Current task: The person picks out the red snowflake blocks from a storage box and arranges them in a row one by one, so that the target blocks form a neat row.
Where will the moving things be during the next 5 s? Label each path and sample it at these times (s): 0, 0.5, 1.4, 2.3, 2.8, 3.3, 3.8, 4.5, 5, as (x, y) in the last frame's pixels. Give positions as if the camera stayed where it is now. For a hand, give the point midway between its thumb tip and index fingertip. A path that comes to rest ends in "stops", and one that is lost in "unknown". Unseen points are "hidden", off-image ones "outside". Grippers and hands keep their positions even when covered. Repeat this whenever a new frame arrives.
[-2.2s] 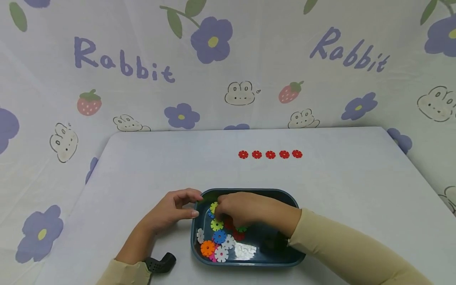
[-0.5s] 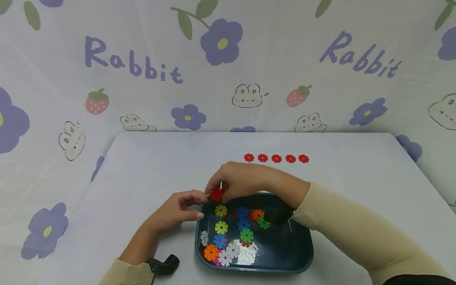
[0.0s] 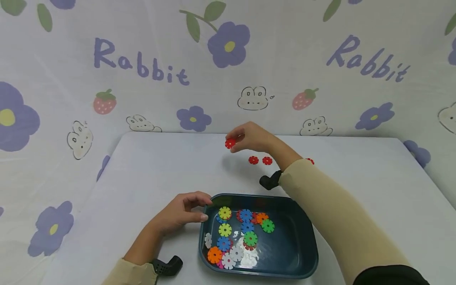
red snowflake block: (230, 143) (236, 158) (239, 160) stops
red snowflake block: (249, 245) (249, 245) (249, 245) (249, 245) (249, 245) (248, 248) (239, 243) (241, 232) (262, 200)
right hand: (232, 146) (236, 158) (240, 159) (228, 182) (247, 234) (252, 238) (244, 237) (244, 232) (250, 223)

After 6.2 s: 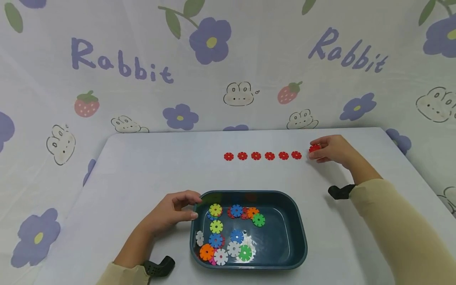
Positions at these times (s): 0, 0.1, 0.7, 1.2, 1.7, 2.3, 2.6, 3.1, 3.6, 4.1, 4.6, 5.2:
red snowflake block: (232, 212) (232, 212) (232, 212) (232, 212) (232, 212) (232, 212) (232, 212) (233, 209) (235, 204) (236, 200) (273, 149) (321, 144)
right hand: (306, 149) (305, 150) (303, 153) (303, 153) (291, 143) (235, 198) (235, 213) (230, 214) (237, 218) (238, 197) (270, 151) (313, 144)

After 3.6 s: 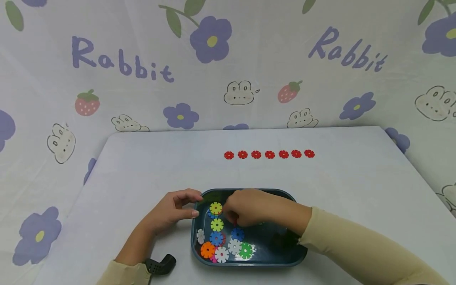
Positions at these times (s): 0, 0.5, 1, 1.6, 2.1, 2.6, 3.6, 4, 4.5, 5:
red snowflake block: (235, 203) (237, 199) (274, 148) (321, 143) (323, 151) stops
red snowflake block: (245, 211) (245, 211) (245, 211) (245, 211) (245, 211) (245, 211) (245, 211) (244, 214) (242, 218) (234, 211)
right hand: (238, 217) (239, 196) (271, 150) (313, 143) (317, 151) (316, 152) (245, 180) (242, 208) (243, 211) (241, 220)

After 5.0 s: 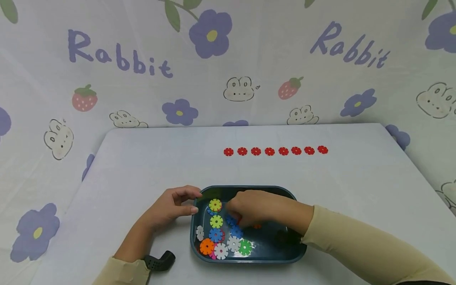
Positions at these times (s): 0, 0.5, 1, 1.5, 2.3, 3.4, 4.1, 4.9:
red snowflake block: (234, 208) (224, 200) (219, 142) (220, 148) (216, 151) stops
red snowflake block: (222, 237) (222, 237) (222, 237) (222, 237) (222, 237) hidden hidden (226, 210)
right hand: (240, 217) (223, 197) (221, 145) (221, 148) (220, 143) (220, 228) (222, 231) (223, 210)

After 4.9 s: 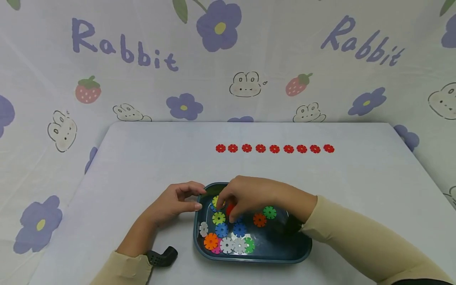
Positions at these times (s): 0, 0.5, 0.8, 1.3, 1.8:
red snowflake block: (230, 208) (249, 171) (281, 146) (338, 136) (341, 146)
right hand: (227, 209) (248, 172) (278, 147) (328, 136) (333, 146)

